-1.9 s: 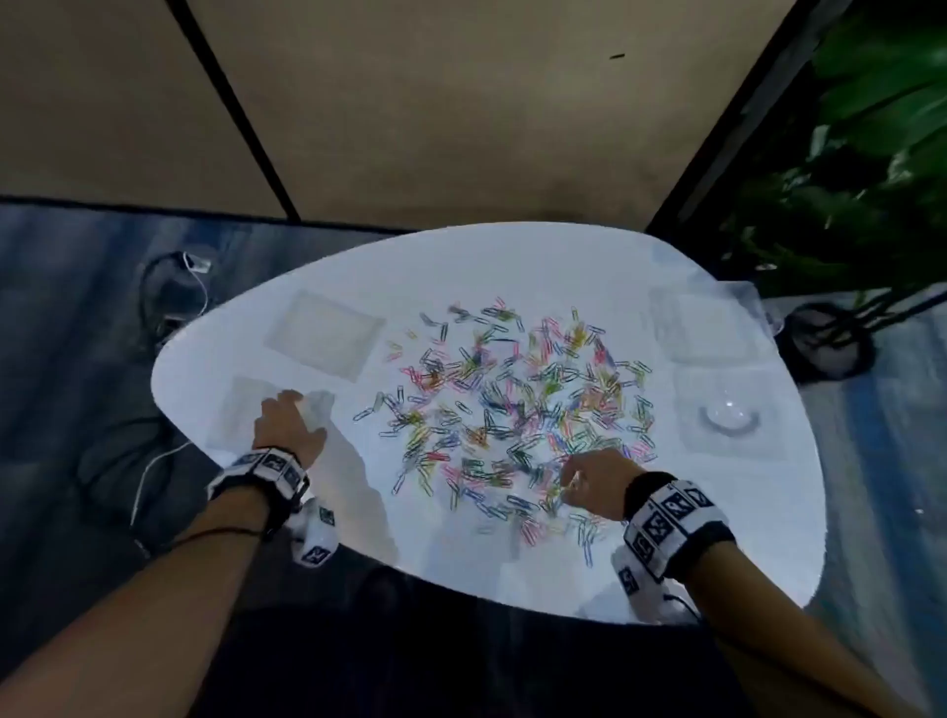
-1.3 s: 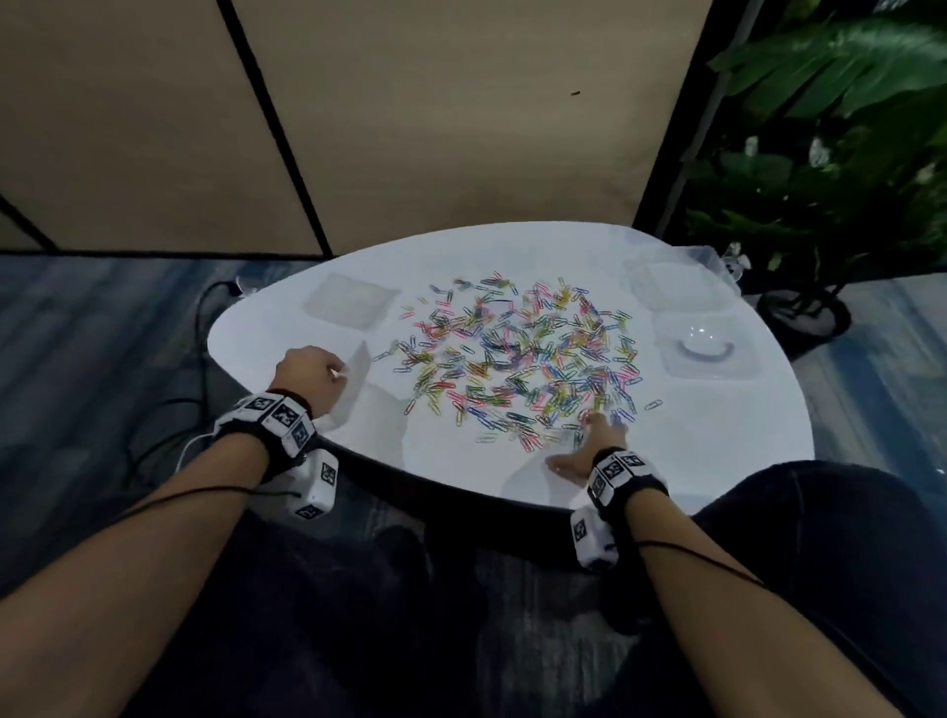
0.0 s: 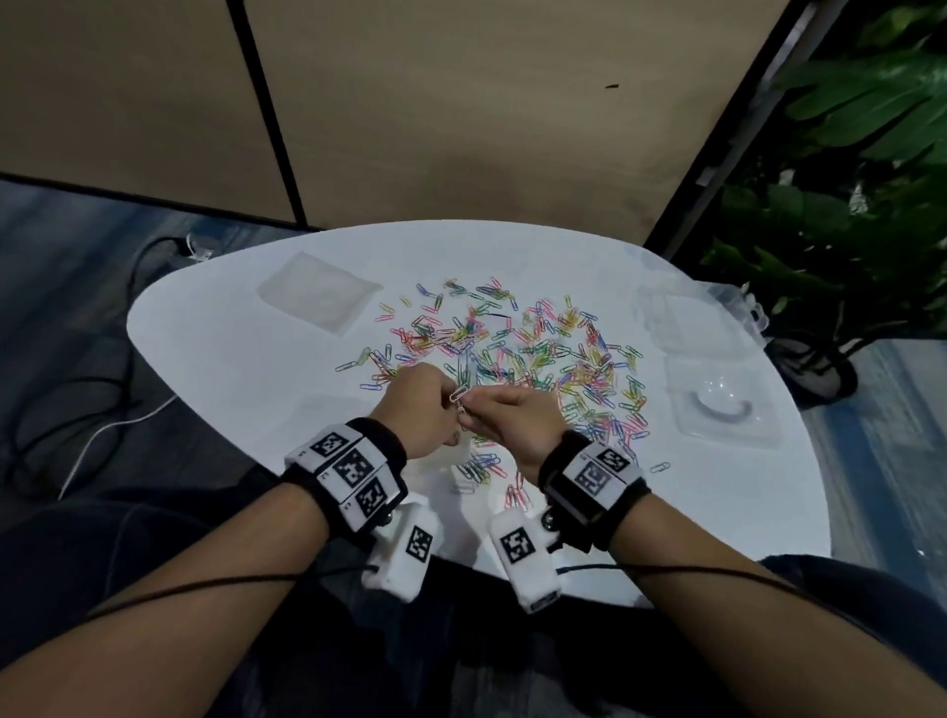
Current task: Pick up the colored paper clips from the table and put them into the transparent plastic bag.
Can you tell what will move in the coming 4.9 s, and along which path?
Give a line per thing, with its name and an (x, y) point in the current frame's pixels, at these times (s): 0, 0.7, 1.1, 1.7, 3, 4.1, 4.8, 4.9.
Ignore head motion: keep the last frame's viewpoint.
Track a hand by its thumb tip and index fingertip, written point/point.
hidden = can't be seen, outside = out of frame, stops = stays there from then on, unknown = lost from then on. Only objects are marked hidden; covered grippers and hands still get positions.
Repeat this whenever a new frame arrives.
small transparent plastic bag: (441, 456) (472, 405) (471, 392) (458, 394) (468, 407) (455, 411) (474, 436) (473, 439)
left hand: (446, 408)/(454, 420) (453, 374)/(467, 365) (451, 364)/(470, 358) (442, 368)/(457, 359) (451, 374)/(471, 377) (442, 373)/(460, 377) (476, 378)/(492, 371) (477, 379)/(492, 374)
right hand: (468, 404)/(465, 402) (531, 379)/(508, 371) (600, 502)/(629, 448) (594, 441)/(580, 443) (528, 380)/(509, 375) (560, 410)/(555, 417) (496, 399)/(483, 392) (501, 405)/(474, 406)

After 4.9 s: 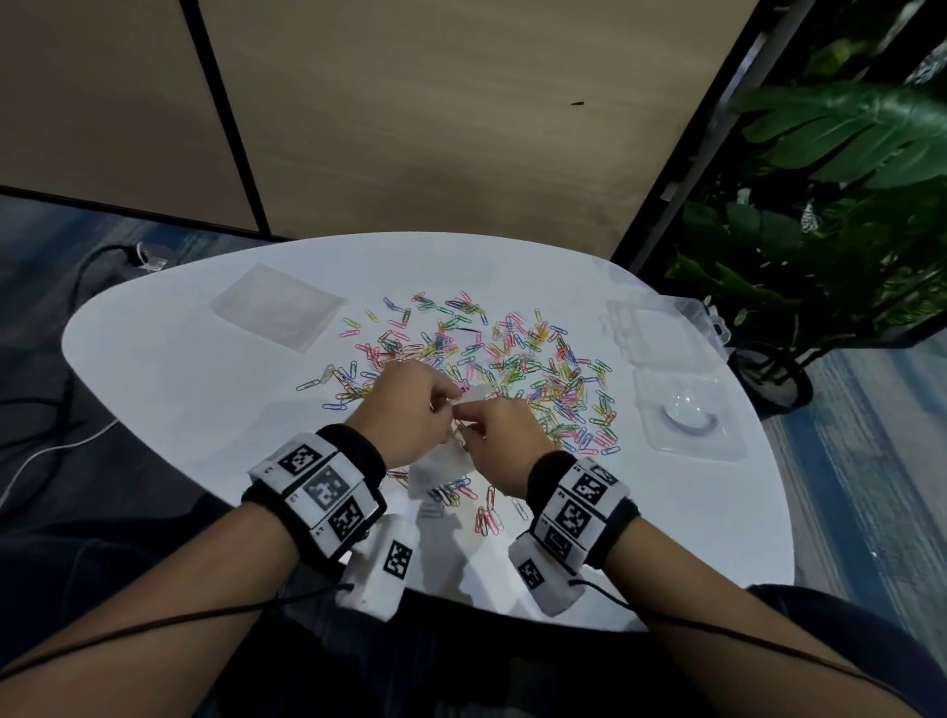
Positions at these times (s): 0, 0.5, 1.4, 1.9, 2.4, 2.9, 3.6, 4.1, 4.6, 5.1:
small transparent plastic bag: (441, 463) (427, 433) (426, 430) (430, 430) (427, 458) (405, 416) (364, 429) (390, 455) (394, 467) (382, 454)
left hand: (445, 400)/(461, 394) (408, 387)/(421, 381) (407, 386)/(424, 380) (415, 390)/(435, 396) (425, 396)/(439, 397) (384, 365)/(402, 357) (353, 383)/(374, 376) (389, 397)/(406, 400) (401, 407)/(421, 402) (378, 393)/(400, 396)
right hand: (470, 426)/(442, 427) (539, 550)/(553, 512) (501, 459)/(489, 463) (494, 383)/(489, 374) (450, 418)/(431, 419) (499, 509)/(523, 446) (488, 441)/(486, 439) (425, 420)/(423, 419) (419, 430)/(418, 418) (422, 414)/(394, 414)

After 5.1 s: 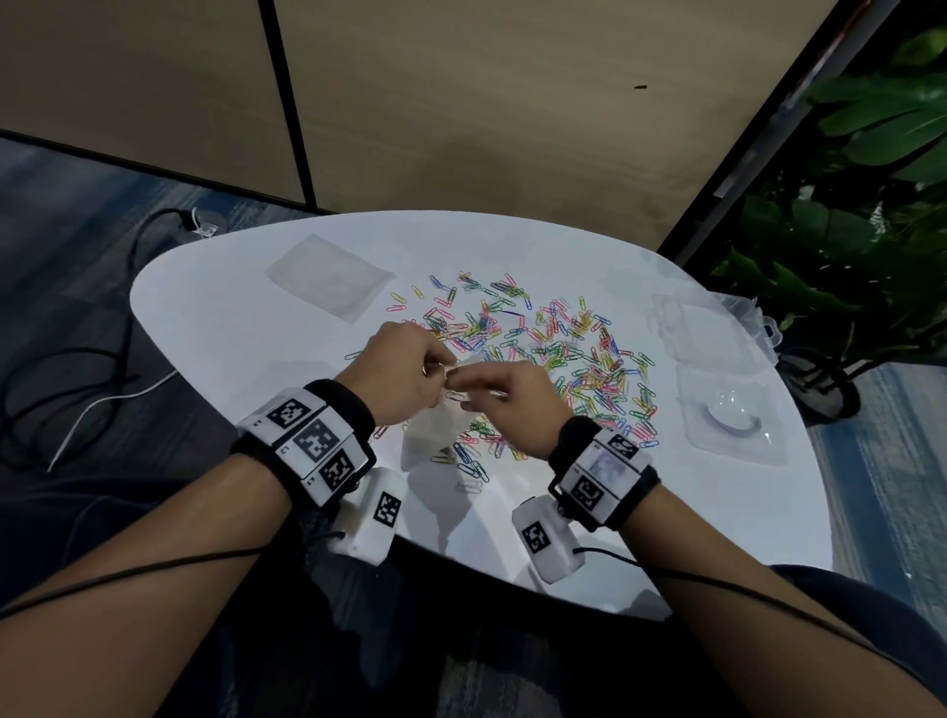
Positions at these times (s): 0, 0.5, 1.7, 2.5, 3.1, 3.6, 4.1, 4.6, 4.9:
small transparent plastic bag: (434, 425) (386, 393) (425, 444) (375, 409) (334, 395) (350, 399) (359, 425) (351, 418) (347, 389)
left hand: (434, 366)/(453, 371) (366, 344)/(388, 339) (439, 389)/(457, 397) (353, 360)/(377, 360) (310, 351)/(337, 349) (333, 358)/(362, 358) (355, 361)/(378, 360) (341, 357)/(368, 368) (322, 350)/(349, 356)
right hand: (473, 390)/(446, 387) (472, 485)/(485, 422) (454, 409)/(452, 398) (484, 566)/(508, 527) (448, 430)/(422, 405) (475, 393)/(475, 392) (369, 380)/(369, 364) (375, 378)/(356, 372) (429, 363)/(407, 354)

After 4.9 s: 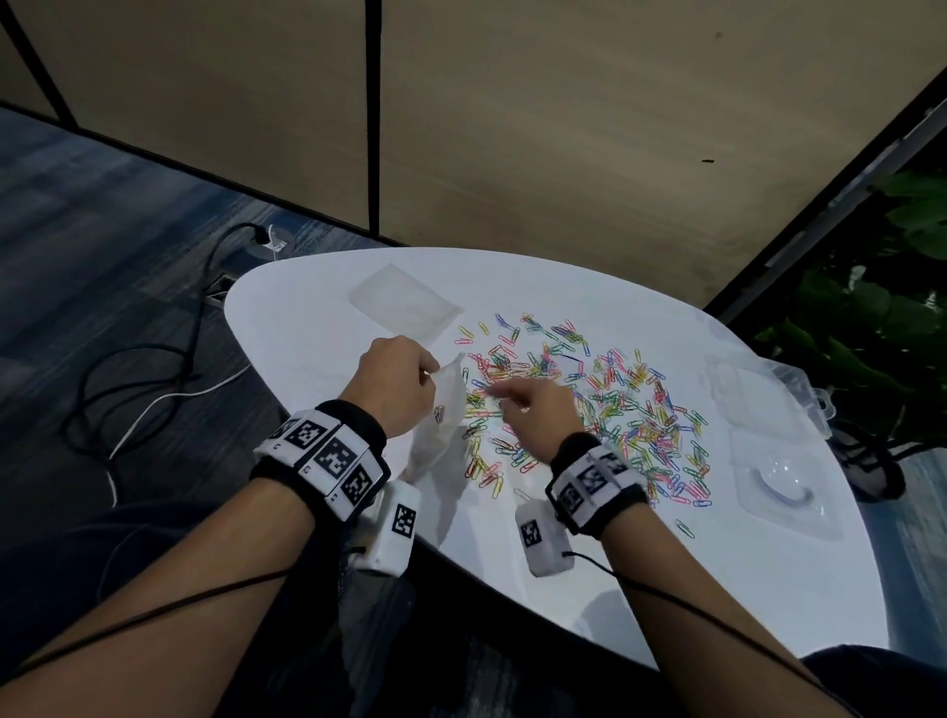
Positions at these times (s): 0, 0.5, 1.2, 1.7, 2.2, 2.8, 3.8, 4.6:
small transparent plastic bag: (438, 417) (459, 431) (517, 439) (513, 446) (510, 433) (506, 435) (499, 428) (482, 427)
left hand: (421, 378)/(442, 386) (452, 385)/(471, 389) (512, 399)/(524, 394) (510, 393)/(528, 392) (504, 392)/(513, 394) (499, 391)/(513, 382) (489, 387)/(506, 383) (476, 384)/(491, 378)
right hand: (509, 401)/(488, 388) (503, 488)/(475, 463) (555, 404)/(556, 396) (562, 409)/(538, 400) (555, 492)/(574, 439) (587, 453)/(579, 453) (550, 403)/(532, 403) (559, 466)/(544, 454)

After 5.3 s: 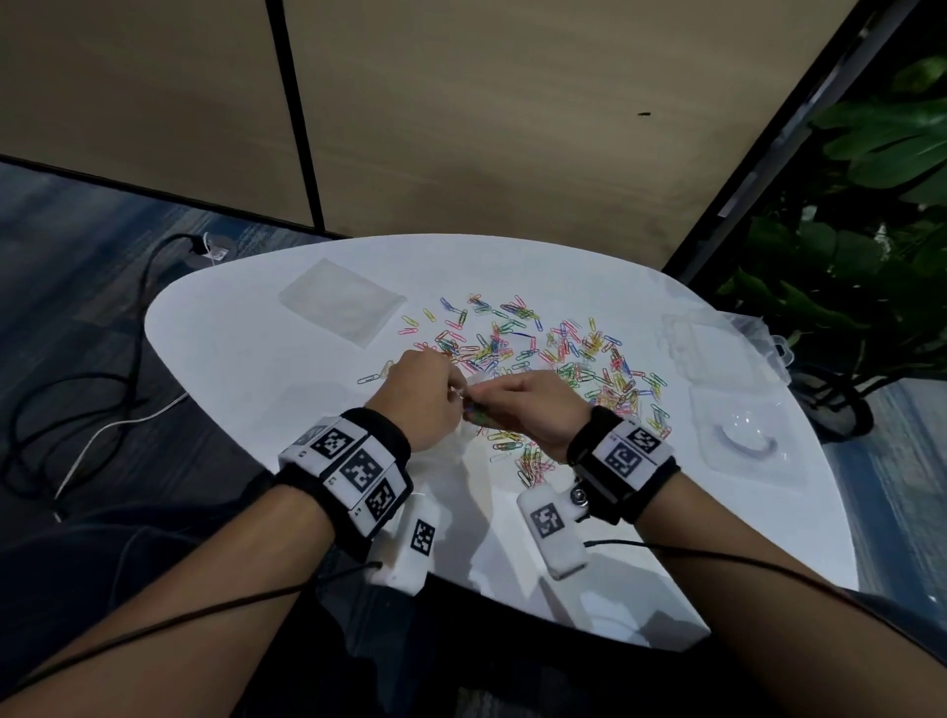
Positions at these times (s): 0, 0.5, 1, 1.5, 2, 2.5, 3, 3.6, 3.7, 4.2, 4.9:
small transparent plastic bag: (447, 454) (434, 421) (434, 422) (446, 425) (433, 450) (385, 408) (351, 415) (360, 415) (357, 423) (341, 393) (338, 393)
left hand: (448, 392)/(467, 397) (425, 378)/(440, 370) (426, 381)/(442, 374) (434, 383)/(454, 389) (439, 387)/(458, 389) (359, 368)/(377, 357) (333, 372)/(356, 364) (343, 374)/(366, 371) (343, 375)/(366, 369) (304, 360)/(332, 351) (305, 357)/(326, 348)
right hand: (477, 401)/(469, 396) (530, 501)/(541, 444) (514, 447)/(500, 441) (527, 376)/(521, 371) (461, 406)/(452, 393) (517, 491)/(538, 428) (466, 411)/(464, 402) (427, 366)/(422, 364) (384, 380)/(384, 376) (389, 328)/(366, 322) (433, 390)/(424, 392)

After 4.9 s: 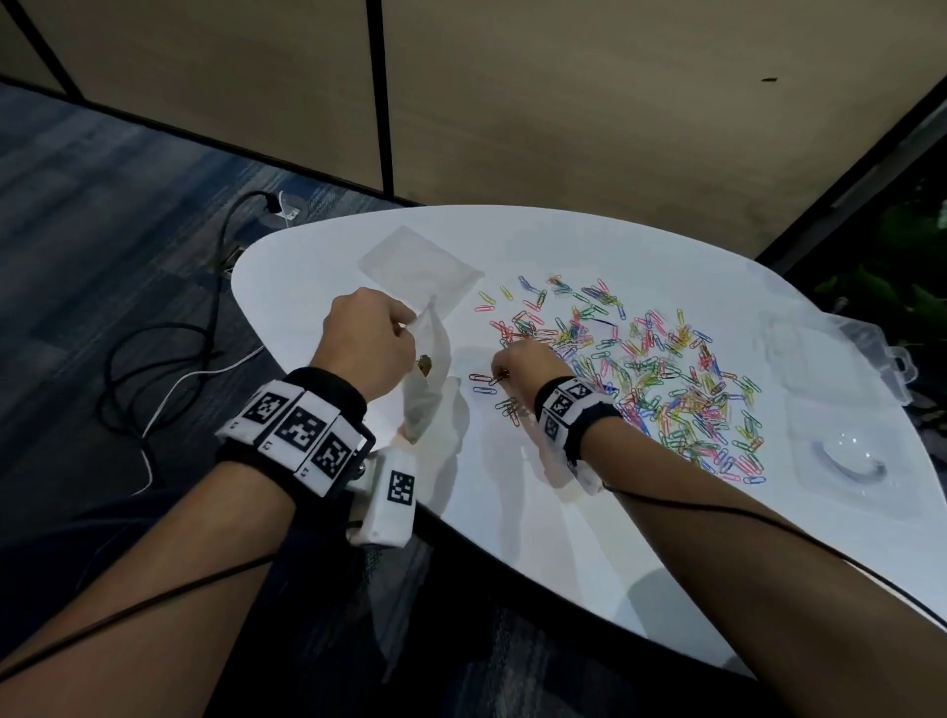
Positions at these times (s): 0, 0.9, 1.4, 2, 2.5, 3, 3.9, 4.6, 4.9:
small transparent plastic bag: (426, 370) (405, 389) (385, 365) (446, 384) (463, 399) (447, 381) (456, 384) (439, 403) (441, 385)
left hand: (397, 331)/(417, 323) (377, 327)/(395, 319) (357, 326)/(381, 326) (425, 342)/(447, 337) (449, 345)/(468, 338) (424, 339)/(440, 328) (435, 341)/(454, 333) (426, 341)/(450, 341) (419, 346)/(443, 349)
right hand: (510, 373)/(499, 374) (417, 331)/(396, 332) (453, 392)/(442, 356) (550, 379)/(541, 379) (484, 343)/(480, 336) (497, 419)/(464, 394) (569, 393)/(568, 395) (469, 345)/(453, 336) (478, 422)/(468, 385)

